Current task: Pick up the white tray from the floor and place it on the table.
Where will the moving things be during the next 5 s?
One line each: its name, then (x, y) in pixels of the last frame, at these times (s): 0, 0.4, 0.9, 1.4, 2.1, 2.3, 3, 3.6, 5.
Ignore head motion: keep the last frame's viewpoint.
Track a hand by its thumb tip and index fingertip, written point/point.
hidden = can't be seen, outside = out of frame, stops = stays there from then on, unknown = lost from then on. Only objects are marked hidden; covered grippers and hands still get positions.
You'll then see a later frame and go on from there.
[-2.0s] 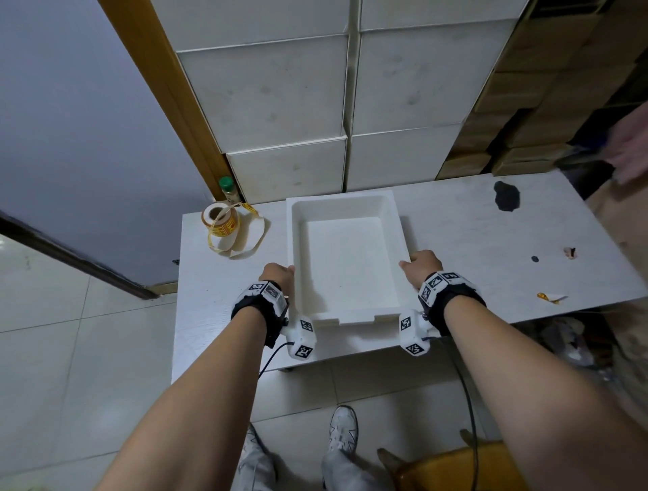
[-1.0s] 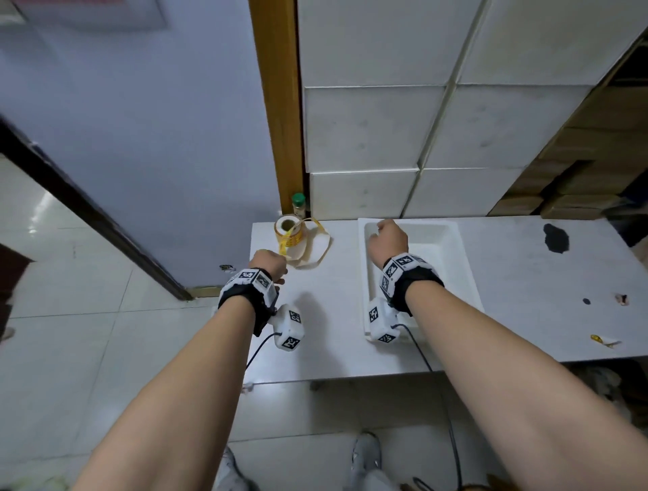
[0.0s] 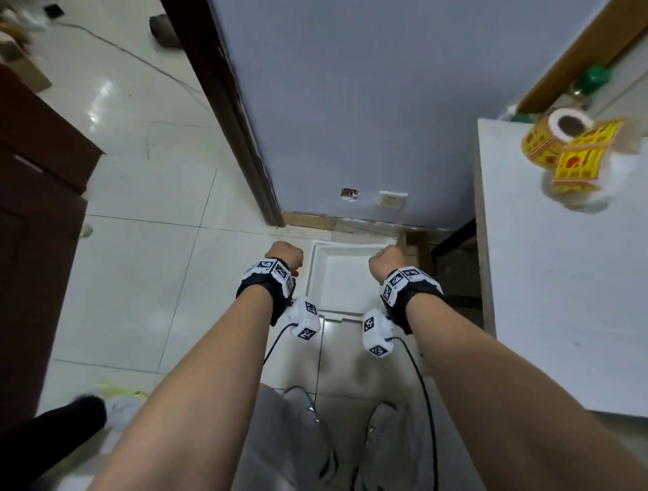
white plastic tray: (349, 280) (349, 280) (351, 283) (345, 252) (317, 228) (334, 233) (544, 151) outside outside
left hand: (296, 255)/(305, 260) (312, 270)/(315, 275) (322, 280)/(320, 284) (310, 271)/(308, 279) (274, 273)/(272, 270) (281, 279)/(277, 275) (468, 101)/(459, 102) outside outside
right hand: (374, 260)/(376, 260) (365, 278)/(381, 275) (377, 289)/(377, 285) (371, 277)/(377, 277) (389, 258)/(430, 247) (422, 242)/(427, 246) outside outside outside

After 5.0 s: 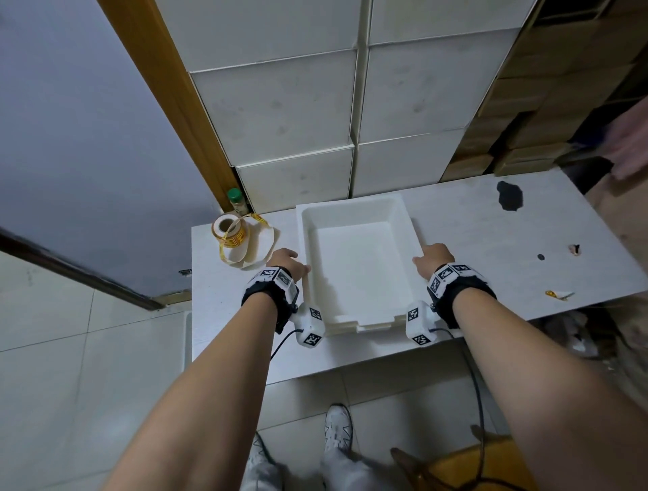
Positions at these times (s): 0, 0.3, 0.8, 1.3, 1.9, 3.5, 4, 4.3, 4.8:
white plastic tray: (187, 339) (187, 339) (187, 339) (187, 339) (187, 339) (187, 332) (127, 327) (103, 315) (90, 301)
left hand: (310, 266)/(296, 258) (310, 274)/(304, 274) (301, 268)/(295, 272) (175, 278)/(179, 281) (52, 344)/(53, 347) (158, 349)/(161, 350) (91, 350)/(93, 352) (60, 338)/(62, 341) (39, 318)/(40, 323)
right hand: (418, 261)/(419, 264) (415, 265)/(413, 262) (412, 254)/(425, 246) (289, 225)/(298, 215) (139, 308)/(147, 303) (216, 334)/(227, 325) (166, 326)/(177, 316) (155, 315)/(164, 307) (156, 300)/(163, 299)

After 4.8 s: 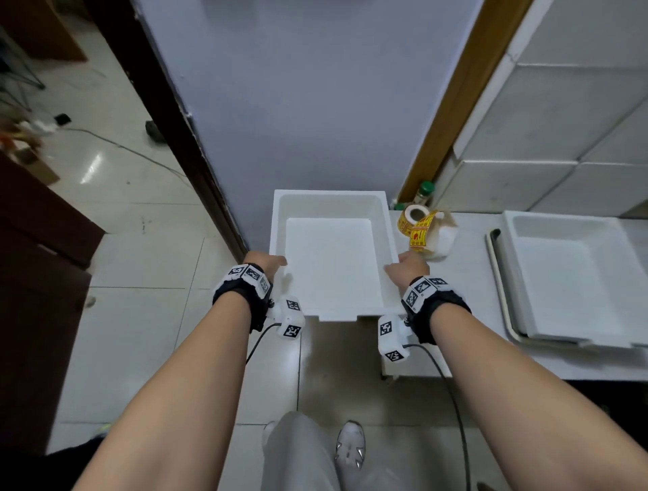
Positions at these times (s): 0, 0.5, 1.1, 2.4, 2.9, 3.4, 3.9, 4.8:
white plastic tray: (332, 255) (349, 225) (388, 212) (643, 248) (612, 269) (595, 272) (604, 272) (590, 272)
left hand: (286, 261)/(274, 266) (294, 234)/(285, 237) (323, 219)/(317, 220) (593, 247)/(577, 250) (570, 274)/(557, 276) (548, 276)/(527, 273) (551, 281)/(547, 283) (523, 268)/(528, 291)
right hand: (391, 269)/(390, 269) (412, 232)/(424, 236) (458, 210)/(465, 222) outside outside outside outside outside

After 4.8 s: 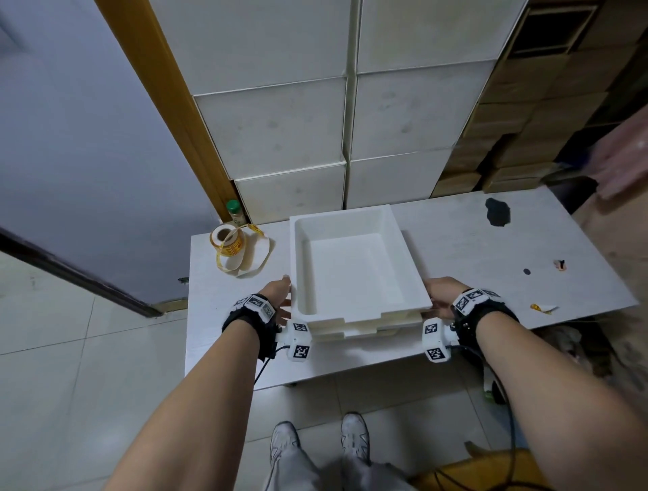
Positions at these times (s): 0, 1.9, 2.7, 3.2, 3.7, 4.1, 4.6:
right hand: (410, 296)/(413, 298) (415, 310)/(415, 311) (408, 309)/(400, 310) unknown

